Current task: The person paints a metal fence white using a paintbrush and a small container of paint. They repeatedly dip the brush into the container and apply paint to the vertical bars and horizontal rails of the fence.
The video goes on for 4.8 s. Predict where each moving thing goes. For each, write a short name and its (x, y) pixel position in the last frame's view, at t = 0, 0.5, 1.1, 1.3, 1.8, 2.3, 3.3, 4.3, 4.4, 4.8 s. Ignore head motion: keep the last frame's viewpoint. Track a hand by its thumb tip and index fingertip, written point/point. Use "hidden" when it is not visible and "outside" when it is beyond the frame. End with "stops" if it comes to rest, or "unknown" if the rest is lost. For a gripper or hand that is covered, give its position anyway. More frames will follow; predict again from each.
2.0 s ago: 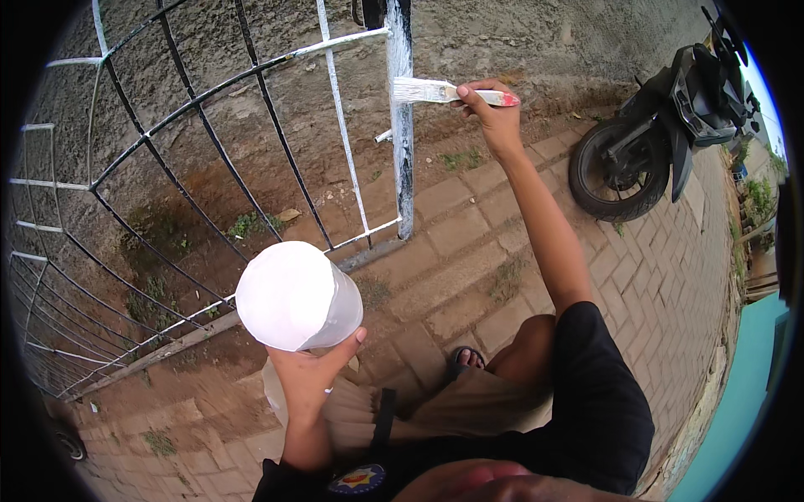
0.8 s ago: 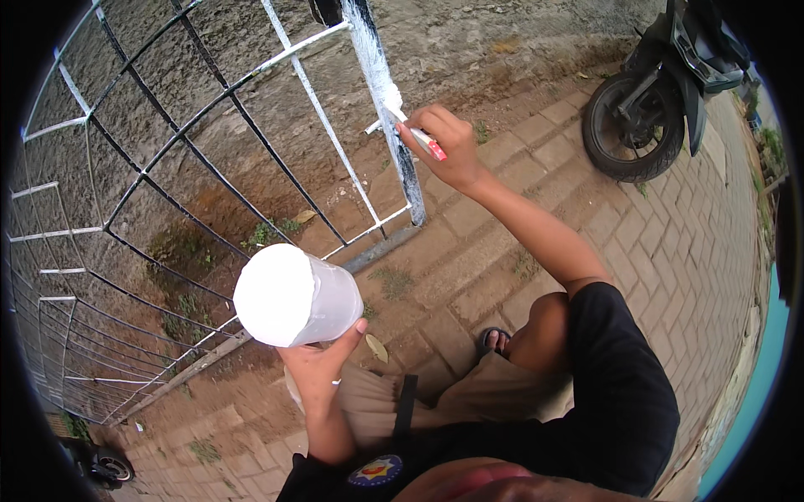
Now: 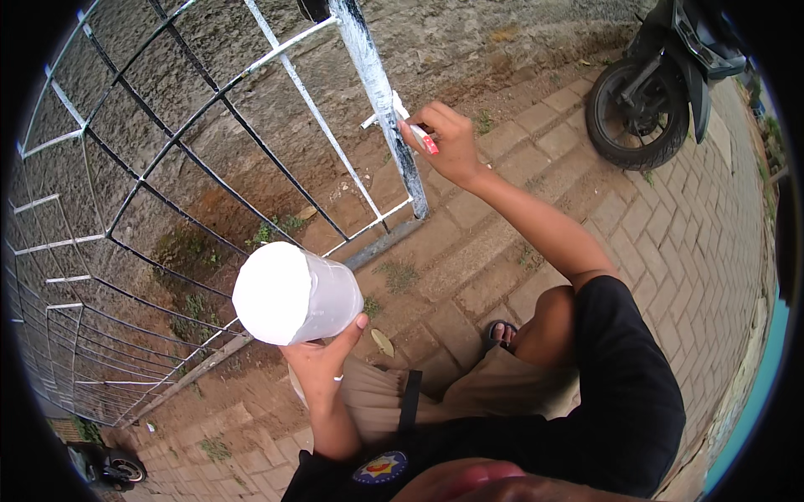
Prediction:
white paintbrush with red-tipped handle: (413, 128) (401, 134) (403, 115) (429, 91) (396, 114) (390, 125) (425, 130) (457, 116) (433, 129) (422, 142)
translucent plastic paint container: (297, 294) (304, 293) (297, 296) (294, 299) (296, 297) (283, 310) (286, 309) (285, 309) (282, 309) (290, 304)
left hand: (361, 317)/(303, 282) (369, 315)/(321, 281) (361, 318)/(308, 282) (359, 320)/(307, 286) (361, 320)/(311, 286) (347, 326)/(289, 290) (354, 326)/(294, 287) (350, 325)/(292, 288) (349, 324)/(291, 288) (356, 321)/(300, 289)
right hand: (402, 126)/(414, 126) (397, 138)/(406, 134) (398, 115)/(404, 110) (430, 91)/(436, 88) (393, 115)/(398, 109) (386, 123)/(395, 119) (425, 133)/(433, 132) (449, 113)/(458, 115) (431, 126)/(440, 126) (423, 140)/(431, 140)

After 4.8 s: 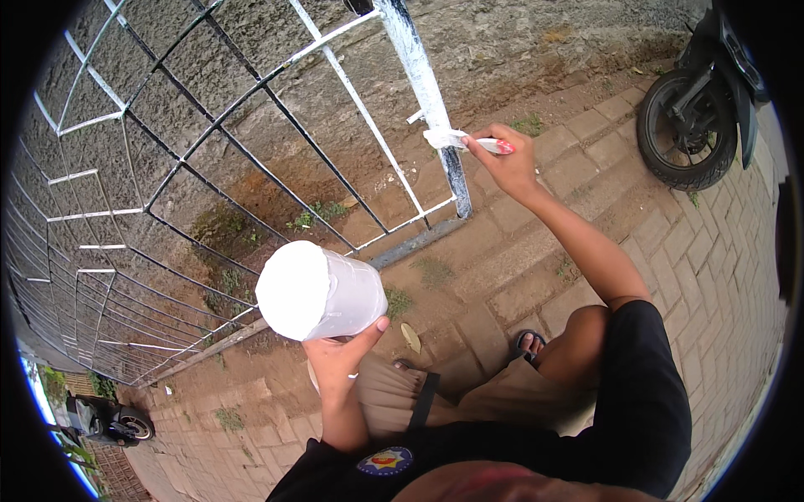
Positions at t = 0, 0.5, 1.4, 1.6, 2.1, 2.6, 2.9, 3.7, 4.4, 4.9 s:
white paintbrush with red-tipped handle: (467, 142) (437, 178) (508, 113) (484, 85) (422, 255) (417, 275) (425, 268) (423, 248) (437, 221) (500, 180)
translucent plastic paint container: (319, 292) (321, 292) (319, 287) (353, 271) (424, 282) (419, 288) (423, 286) (418, 276) (399, 269) (366, 295)
left hand: (382, 316)/(331, 278) (384, 320)/(339, 282) (384, 314)/(335, 274) (405, 308)/(353, 263) (429, 329)/(377, 271) (428, 328)/(381, 274) (429, 329)/(382, 273) (429, 323)/(376, 268) (417, 313)/(364, 266) (398, 338)/(352, 291)
right hand: (469, 139)/(477, 140) (440, 182)/(448, 178) (502, 107)/(509, 113) (486, 74)/(497, 80) (404, 268)/(417, 249) (406, 280)/(406, 270) (411, 276)/(414, 260) (409, 258)/(411, 242) (420, 219)/(445, 190) (503, 162)/(510, 168)

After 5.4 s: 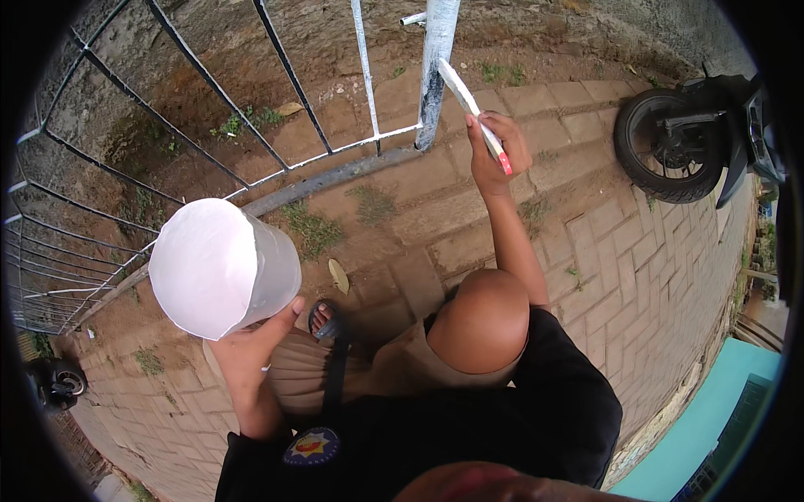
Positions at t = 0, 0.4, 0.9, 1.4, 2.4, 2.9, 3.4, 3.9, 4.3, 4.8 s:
white paintbrush with red-tipped handle: (474, 113) (487, 121) (465, 135) (470, 139) (465, 120) (444, 129) (417, 145) (426, 142) stops
translucent plastic paint container: (224, 269) (223, 273) (219, 262) (222, 251) (208, 249) (190, 252) (165, 262) (155, 208) (297, 182) (291, 164)
left hand: (294, 303)/(245, 258) (296, 301)/(246, 258) (291, 293)/(235, 242) (293, 279)/(236, 227) (283, 273)/(210, 221) (259, 276)/(196, 231) (236, 274)/(173, 240) (237, 257)/(164, 151) (343, 235)/(327, 149) (343, 220)/(306, 132)
right hand: (470, 118)/(484, 119) (480, 122)/(492, 126) (466, 129)/(467, 136) (475, 133)/(477, 138) (458, 105)/(464, 105) (440, 133)/(446, 132) (414, 150)/(419, 146) (422, 147)/(427, 146) (418, 155)/(423, 152) (429, 148)/(434, 149)

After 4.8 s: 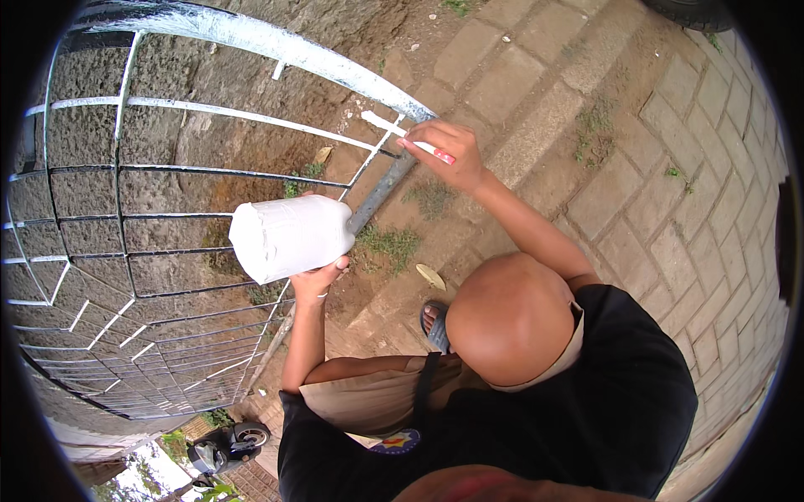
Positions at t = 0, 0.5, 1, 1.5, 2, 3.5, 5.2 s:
white paintbrush with red-tipped handle: (407, 137) (410, 147) (417, 149) (430, 146) (432, 144) (460, 129) (376, 244)
translucent plastic paint container: (290, 237) (274, 234) (275, 233) (271, 236) (271, 238) (266, 245) (418, 224)
left hand: (350, 258)/(296, 202) (334, 251)/(282, 199) (331, 257)/(285, 202) (322, 257)/(279, 210) (324, 255)/(279, 208) (316, 261)/(276, 221) (436, 270)/(387, 197)
right hand: (410, 139)/(416, 136) (407, 152)/(416, 150) (413, 153)/(419, 151) (424, 148)/(429, 145) (426, 145)/(433, 144) (455, 131)/(462, 130) (379, 253)/(368, 242)

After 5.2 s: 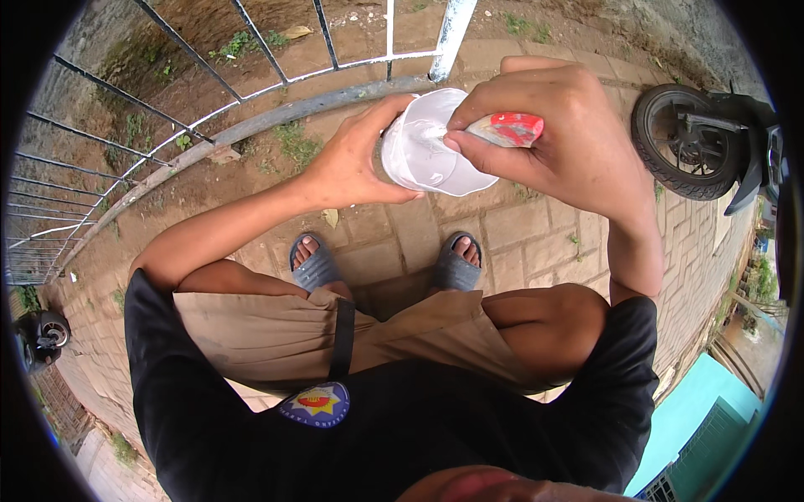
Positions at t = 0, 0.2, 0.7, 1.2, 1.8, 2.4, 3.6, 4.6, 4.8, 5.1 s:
white paintbrush with red-tipped handle: (477, 131) (465, 135) (507, 98) (514, 75) (547, 57) (552, 30) outside (457, 45) (450, 57) (469, 25)
translucent plastic paint container: (435, 143) (433, 143) (434, 120) (426, 112) (424, 95) (415, 95) (413, 117) stops
left hand: (417, 196)/(422, 100) (418, 193)/(423, 102) (418, 174)/(412, 90) (409, 164)/(394, 87) (415, 149)/(392, 73) (410, 151)/(386, 70) (405, 177)/(389, 90) stops
right hand: (469, 140)/(471, 122) (463, 143)/(464, 128) (496, 96)/(499, 82) (485, 73)/(491, 69) (543, 41)/(545, 45) (558, 19)/(561, 26) outside (460, 78)/(459, 71) (443, 61)/(455, 60) (458, 30)/(471, 30)

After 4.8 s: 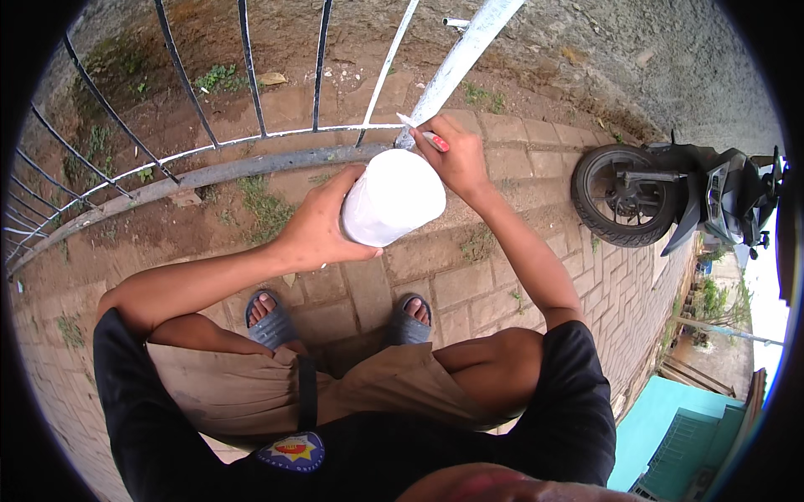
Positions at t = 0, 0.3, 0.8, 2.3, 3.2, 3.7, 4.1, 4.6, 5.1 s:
white paintbrush with red-tipped handle: (422, 132) (449, 106) (445, 98) (525, 48) outside (590, 2) (470, 93) (502, 45) (447, 116)
translucent plastic paint container: (392, 197) (389, 195) (393, 201) (392, 206) (391, 199) (387, 197) (379, 195) (362, 188) (367, 190)
left hand: (379, 252)/(373, 168) (377, 251)/(370, 168) (380, 257)/(377, 171) (377, 260)/(375, 177) (380, 254)/(380, 170) (378, 255)/(375, 169) (375, 255)/(372, 168) (363, 249)/(357, 171) (375, 252)/(370, 184)
right hand: (415, 135)/(426, 136) (438, 110)/(450, 111) (439, 107)/(447, 106) (515, 45)/(529, 51) outside outside (475, 99)/(474, 92) (499, 55)/(506, 51) (444, 126)/(455, 118)

